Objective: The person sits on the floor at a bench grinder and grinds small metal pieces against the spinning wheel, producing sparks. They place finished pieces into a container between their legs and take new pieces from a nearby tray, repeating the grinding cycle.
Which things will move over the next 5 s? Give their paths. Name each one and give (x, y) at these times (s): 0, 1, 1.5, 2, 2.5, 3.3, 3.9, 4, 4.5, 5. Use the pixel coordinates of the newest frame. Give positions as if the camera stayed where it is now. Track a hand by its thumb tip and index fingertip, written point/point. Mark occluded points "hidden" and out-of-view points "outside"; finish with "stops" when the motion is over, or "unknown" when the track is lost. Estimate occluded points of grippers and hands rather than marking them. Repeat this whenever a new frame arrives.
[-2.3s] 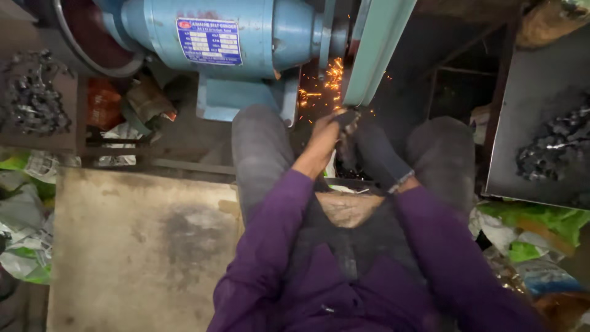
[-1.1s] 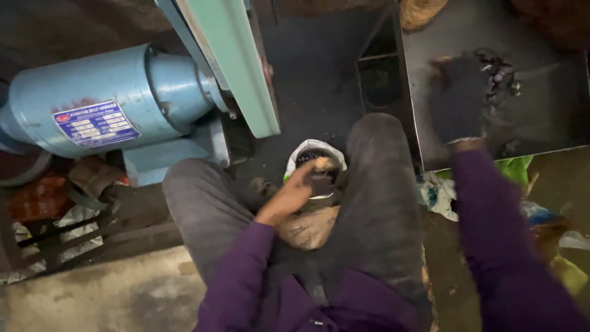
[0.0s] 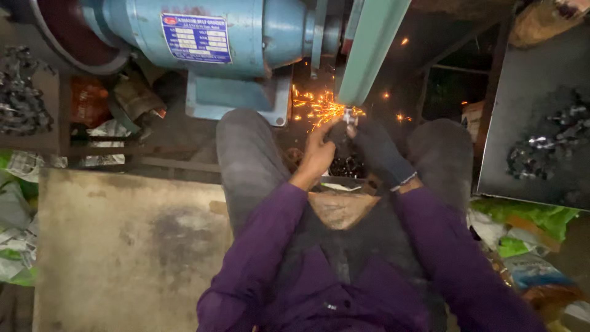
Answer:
small metal piece: (350, 116) (341, 134) (352, 106) (341, 107) (358, 101) hidden hidden hidden hidden hidden
small metal piece: hidden hidden hidden hidden hidden hidden (345, 129) (340, 134) (349, 107) (349, 110)
left hand: (334, 143)/(342, 119) (336, 123)/(338, 117) (349, 123)/(359, 107) (336, 118)/(342, 112) (340, 120)/(350, 106) (353, 173)/(370, 149) (333, 127)/(338, 110) (331, 133)/(336, 117) (336, 126)/(344, 113) (340, 111)/(356, 111)
right hand: (349, 127)/(343, 124) (346, 136)/(339, 130) (362, 118)/(357, 119) (343, 119)/(340, 128) (368, 97)/(360, 102) (588, 73)/outside (356, 132)/(346, 134) (349, 139)/(339, 142) (352, 113)/(344, 116) (355, 118)/(353, 124)

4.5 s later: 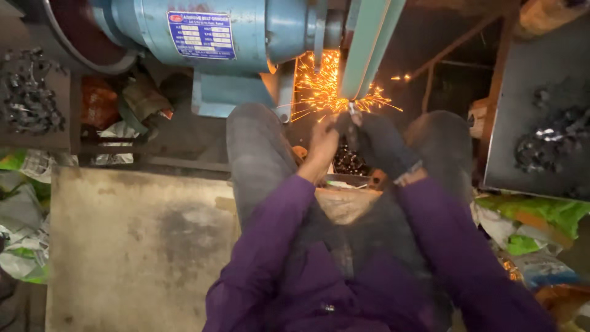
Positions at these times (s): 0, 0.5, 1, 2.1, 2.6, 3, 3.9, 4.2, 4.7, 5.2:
small metal piece: (352, 108) (352, 111) (353, 123) (346, 110) (348, 126) (364, 100) hidden hidden hidden hidden
small metal piece: hidden hidden hidden hidden hidden hidden hidden (466, 85) (342, 122) (354, 111)
left hand: (340, 127)/(347, 114) (343, 112)/(359, 111) (339, 128)/(345, 117) (341, 116)/(349, 113) (332, 126)/(338, 111) (350, 120)/(357, 103) (351, 173)/(365, 147) (352, 156)/(367, 134) (334, 131)/(341, 117) (339, 137)/(348, 117)
right hand: (354, 114)/(347, 117) (357, 118)/(355, 124) (357, 133)/(357, 122) (348, 121)/(345, 129) (348, 133)/(358, 122) (373, 97)/(366, 100) (542, 87)/(569, 75) (461, 87)/(471, 86) (350, 130)/(344, 134) (352, 124)/(347, 115)

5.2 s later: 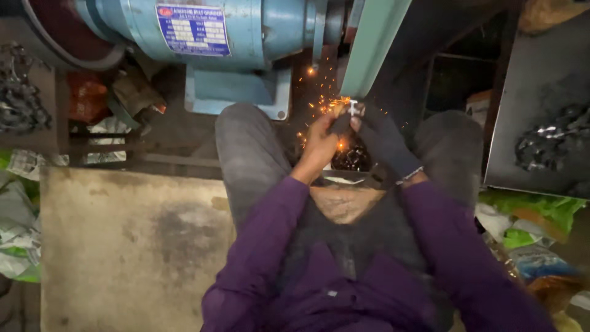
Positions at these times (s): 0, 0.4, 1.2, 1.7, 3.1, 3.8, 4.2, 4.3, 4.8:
small metal piece: (353, 108) (352, 104) (362, 100) (352, 108) hidden hidden hidden hidden hidden
small metal piece: hidden hidden hidden hidden hidden (341, 141) (353, 104) stops
left hand: (338, 135)/(347, 114) (342, 112)/(357, 108) (354, 122)/(358, 103) (338, 125)/(345, 109) (364, 178)/(390, 156) (331, 136)/(338, 115) (335, 125)/(344, 116) (336, 134)/(347, 117) (340, 116)/(354, 109)
right hand: (352, 122)/(346, 113) (359, 109)/(355, 118) (372, 104)/(361, 104) (347, 128)/(343, 131) (528, 133)/(544, 127) (346, 140)/(341, 142) (356, 111)/(349, 115) (356, 114)/(347, 115) (358, 114)/(352, 119)

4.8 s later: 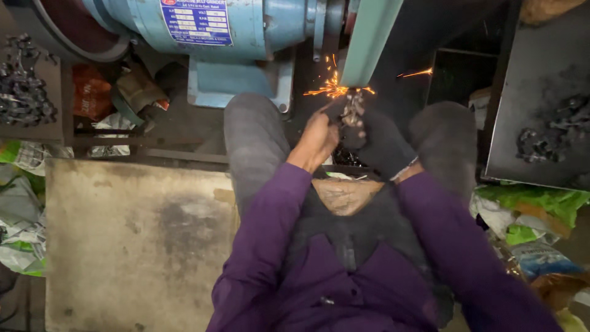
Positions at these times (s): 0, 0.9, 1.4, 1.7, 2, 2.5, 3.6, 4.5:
small metal piece: (352, 98) (366, 92) (352, 102) (348, 101) (349, 117) (385, 118) hidden hidden
small metal piece: hidden hidden hidden hidden hidden hidden (338, 116) (358, 100)
left hand: (340, 108)/(354, 101) (353, 114)/(359, 96) (338, 117)/(346, 107) (339, 107)/(350, 97) (335, 109)/(346, 103) (349, 149)/(359, 136) (331, 117)/(335, 114) (339, 124)/(347, 107)
right hand: (358, 106)/(352, 111) (373, 92)/(363, 96) (347, 117)/(342, 121) (347, 109)/(340, 118) (349, 122)/(358, 113) (421, 105)/(424, 100) (354, 128)/(356, 116) (354, 113)/(345, 113)

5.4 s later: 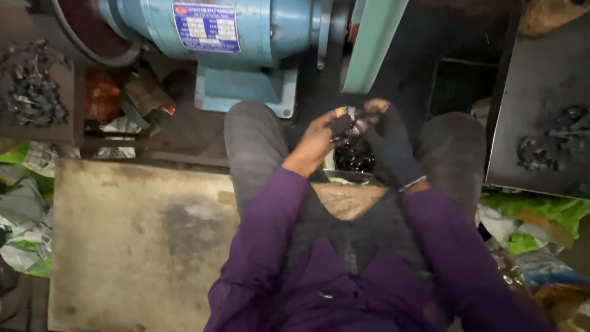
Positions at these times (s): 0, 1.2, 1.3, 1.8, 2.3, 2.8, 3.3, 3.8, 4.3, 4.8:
small metal piece: (354, 120) (346, 107) (343, 126) (386, 102) (460, 206) hidden hidden hidden hidden hidden
small metal piece: hidden hidden hidden hidden hidden hidden hidden hidden (404, 113) (363, 120)
left hand: (341, 125)/(349, 113) (341, 113)/(351, 108) (336, 119)/(349, 112) (372, 118)/(384, 102) (396, 279)/(457, 191) (341, 200)/(362, 155) (338, 173)/(356, 145) (338, 172)/(354, 151) (366, 135)/(378, 125) (357, 136)/(351, 106)
right hand: (363, 125)/(367, 110) (349, 115)/(344, 122) (341, 129)/(341, 141) (405, 92)/(394, 89) (460, 213)/(469, 196) (417, 190)/(418, 172) (571, 119)/outside (588, 105)/outside (398, 138)/(409, 100) (370, 130)/(368, 115)

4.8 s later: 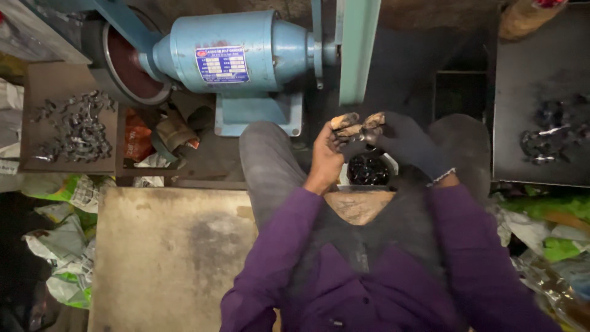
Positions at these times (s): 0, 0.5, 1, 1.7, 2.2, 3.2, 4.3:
small metal piece: (361, 132) (353, 139) (357, 121) (357, 119) (357, 135) (353, 125) hidden
left hand: (359, 147)/(350, 121) (347, 142)/(343, 121) (346, 146)/(357, 132) (347, 126)/(358, 117) (346, 141)/(353, 131) (346, 130)/(351, 120) (354, 186)/(366, 162)
right hand: (368, 140)/(365, 126) (352, 142)/(347, 147) (358, 127)/(353, 134) (362, 122)/(356, 123) (360, 141)/(357, 130) (355, 134)/(351, 136) (535, 113)/(551, 102)

